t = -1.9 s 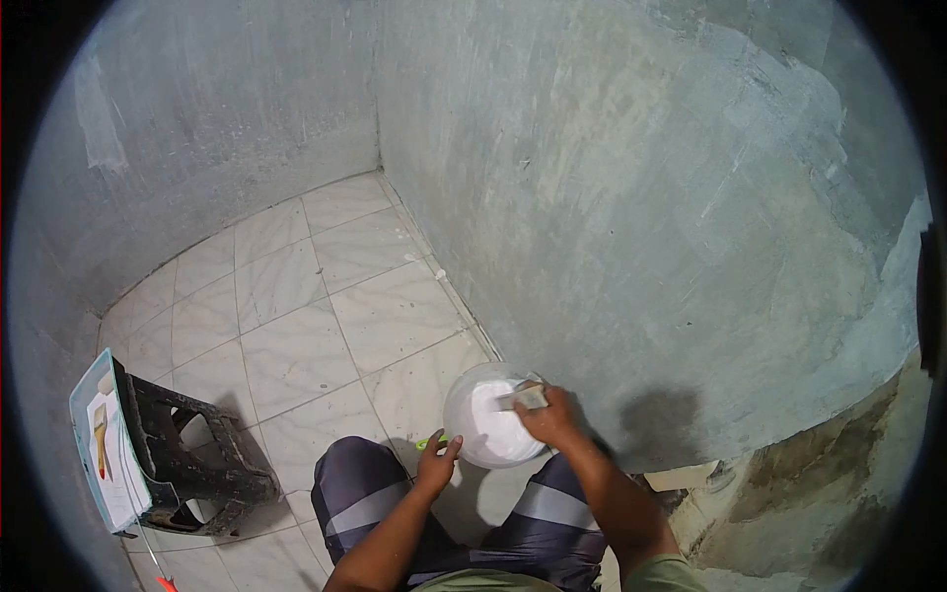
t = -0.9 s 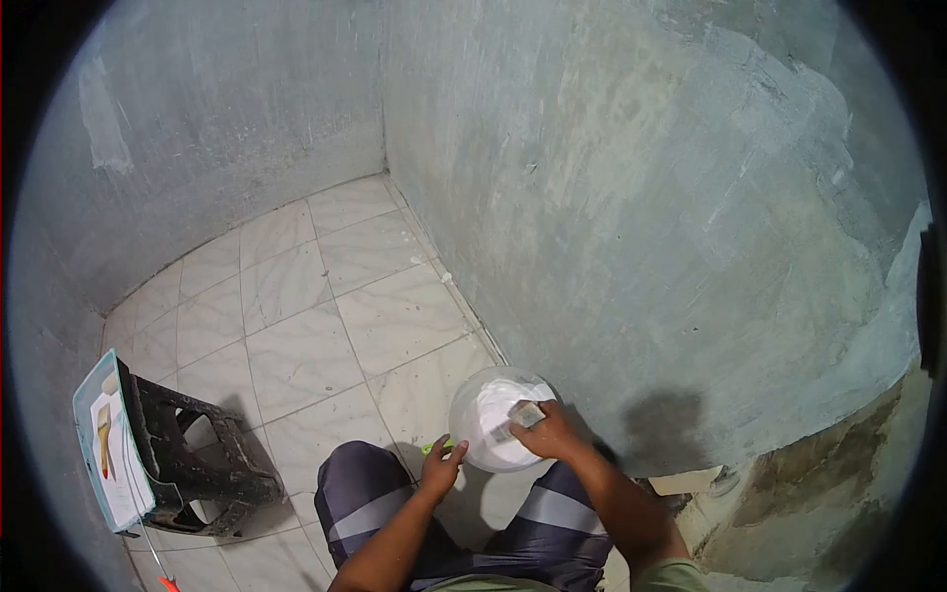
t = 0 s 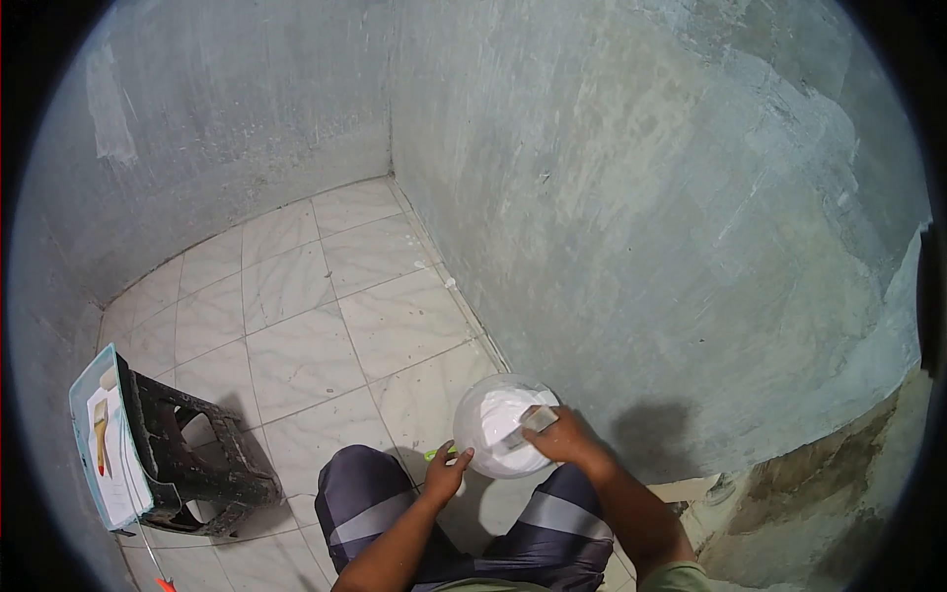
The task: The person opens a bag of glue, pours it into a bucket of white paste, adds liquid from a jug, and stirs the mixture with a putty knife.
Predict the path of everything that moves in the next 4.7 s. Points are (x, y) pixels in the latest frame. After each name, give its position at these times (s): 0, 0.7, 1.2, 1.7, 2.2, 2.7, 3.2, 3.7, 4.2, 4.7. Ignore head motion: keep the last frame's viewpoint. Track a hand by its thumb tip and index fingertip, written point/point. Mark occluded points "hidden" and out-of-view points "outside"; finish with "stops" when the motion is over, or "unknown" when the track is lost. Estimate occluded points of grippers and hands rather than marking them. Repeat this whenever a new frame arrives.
flat wooden stirring stick: (528, 426) (541, 403) (532, 423) (520, 421) (539, 406) (538, 418) (521, 428) (523, 414) (532, 411) (531, 418)
right hand: (526, 428)/(530, 421) (532, 407)/(541, 402) (529, 425)/(535, 414) (518, 425)/(522, 414) (531, 418)/(538, 410) (537, 422)/(540, 412) (520, 429)/(522, 420) (518, 420)/(522, 409) (528, 420)/(530, 410) (521, 424)/(525, 416)

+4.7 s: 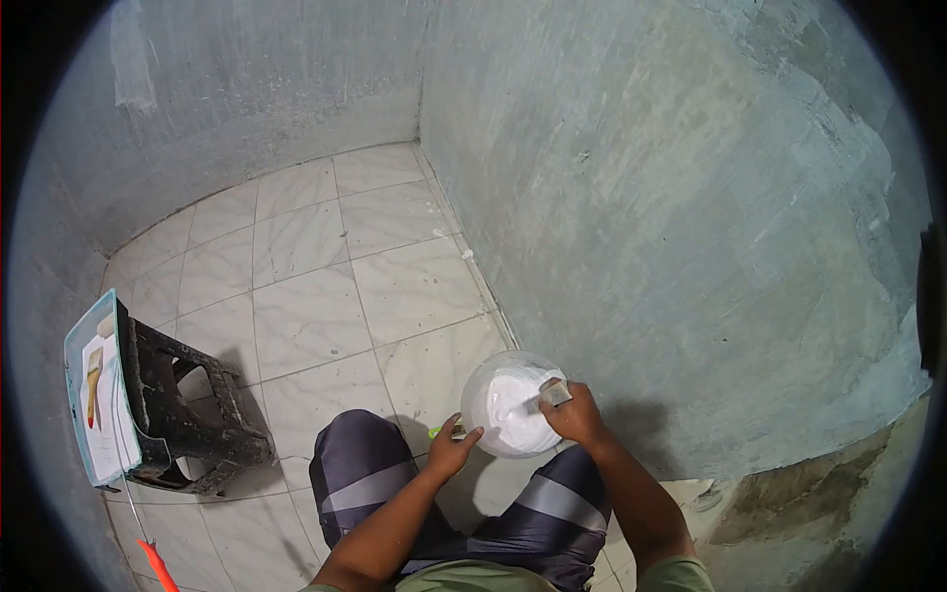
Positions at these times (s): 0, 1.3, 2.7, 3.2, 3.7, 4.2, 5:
translucent plastic bucket: (515, 404) (513, 407) (471, 399) hidden hidden hidden hidden
flat wooden stirring stick: (545, 398) (562, 397) (545, 301) hidden hidden hidden hidden
left hand: (481, 429)/(457, 415) (455, 423)/(442, 411) (434, 495)/(418, 487) unknown
right hand: (534, 404)/(538, 396) (557, 386)/(550, 390) (576, 290)/(579, 293) unknown

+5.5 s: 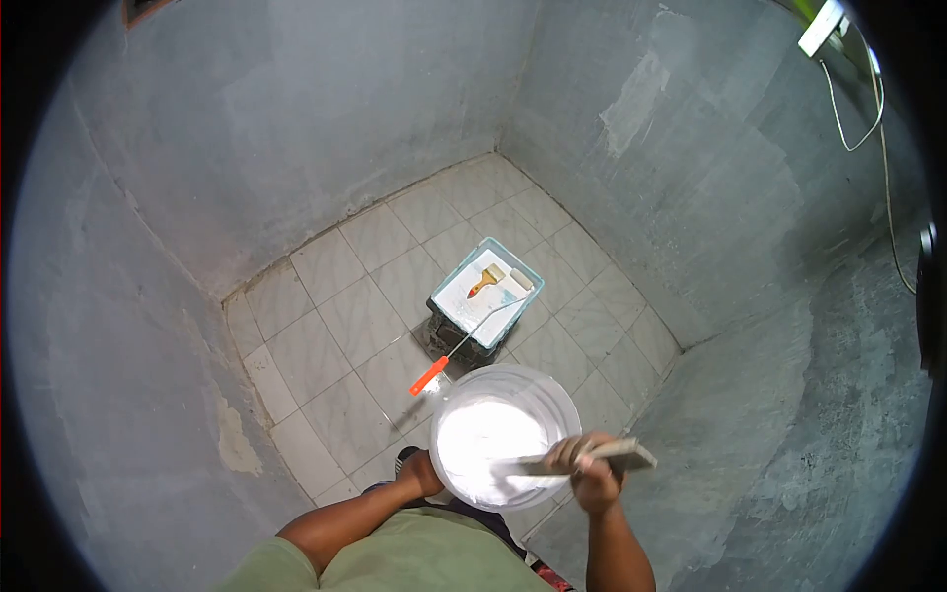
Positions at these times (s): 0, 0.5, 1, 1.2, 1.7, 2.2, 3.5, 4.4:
translucent plastic bucket: (505, 437) (486, 424) (489, 427) (494, 434) (496, 437) (494, 435) (484, 419) (488, 415)
flat wooden stirring stick: (573, 462) (517, 448) (520, 424) (538, 427) (511, 449) (507, 426) (476, 436) (505, 418)
left hand: (458, 469)/(458, 458) (447, 465)/(454, 449) (444, 464)/(446, 451) (445, 468)/(448, 456) (449, 473)/(452, 459) (449, 477)/(457, 458) (453, 465)/(454, 440) (439, 451)/(444, 433)
right hand: (580, 462)/(581, 465) (516, 455)/(519, 458) (517, 433)/(519, 434) (539, 427)/(546, 433) (515, 462)/(520, 459) (503, 443)/(511, 441) (474, 459)/(491, 460) (483, 424)/(493, 427)

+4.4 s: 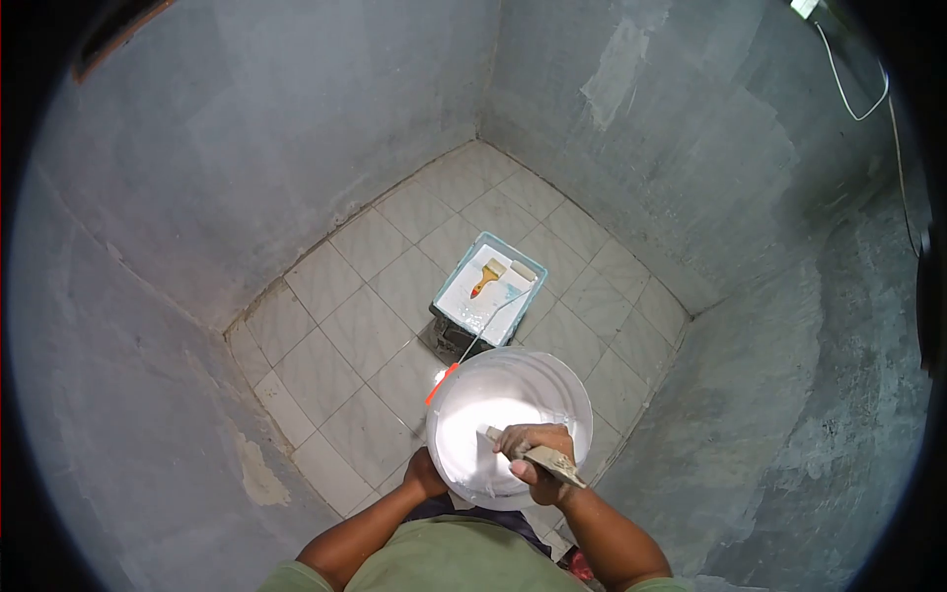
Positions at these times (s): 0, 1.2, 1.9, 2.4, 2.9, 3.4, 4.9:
translucent plastic bucket: (509, 428) (506, 432) (522, 438) (520, 442) (524, 441) (525, 441) (516, 438)
flat wooden stirring stick: (531, 453) (538, 444) (552, 434) (554, 440) (529, 455) (521, 458) (546, 435)
left hand: (465, 470)/(467, 451) (459, 472)/(459, 458) (469, 473)/(468, 461) (469, 479)/(468, 467) (470, 481)/(468, 470) (468, 481)/(468, 472) (465, 475)/(467, 465)
right hand: (510, 464)/(519, 461) (526, 440)/(527, 444) (560, 431)/(557, 433) (562, 438)/(559, 438) (527, 451)/(529, 453) (511, 465)/(514, 461) (552, 436)/(549, 435)

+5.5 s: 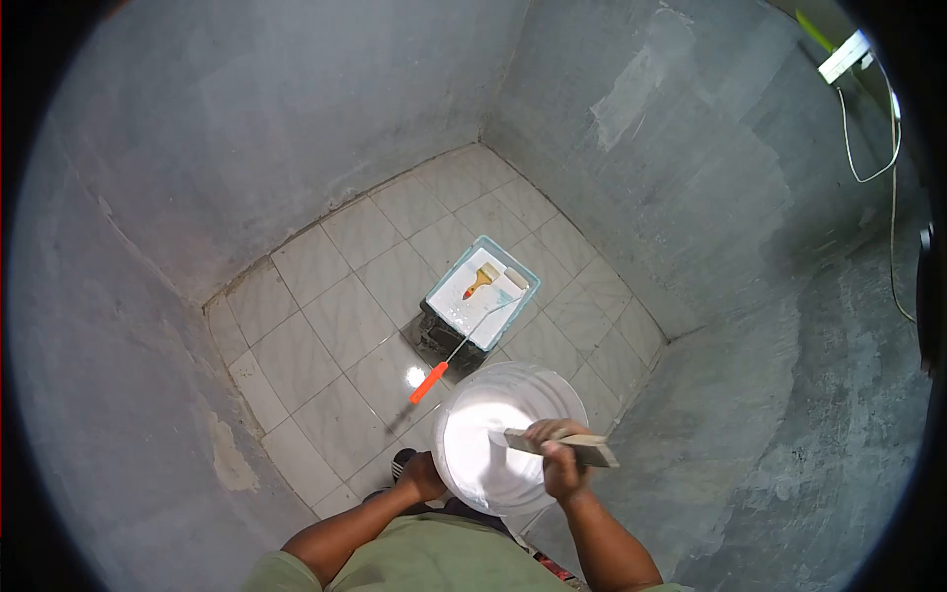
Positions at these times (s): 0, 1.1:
translucent plastic bucket: (511, 438) (489, 423)
right hand: (546, 447)/(545, 449) (556, 468)/(559, 468)

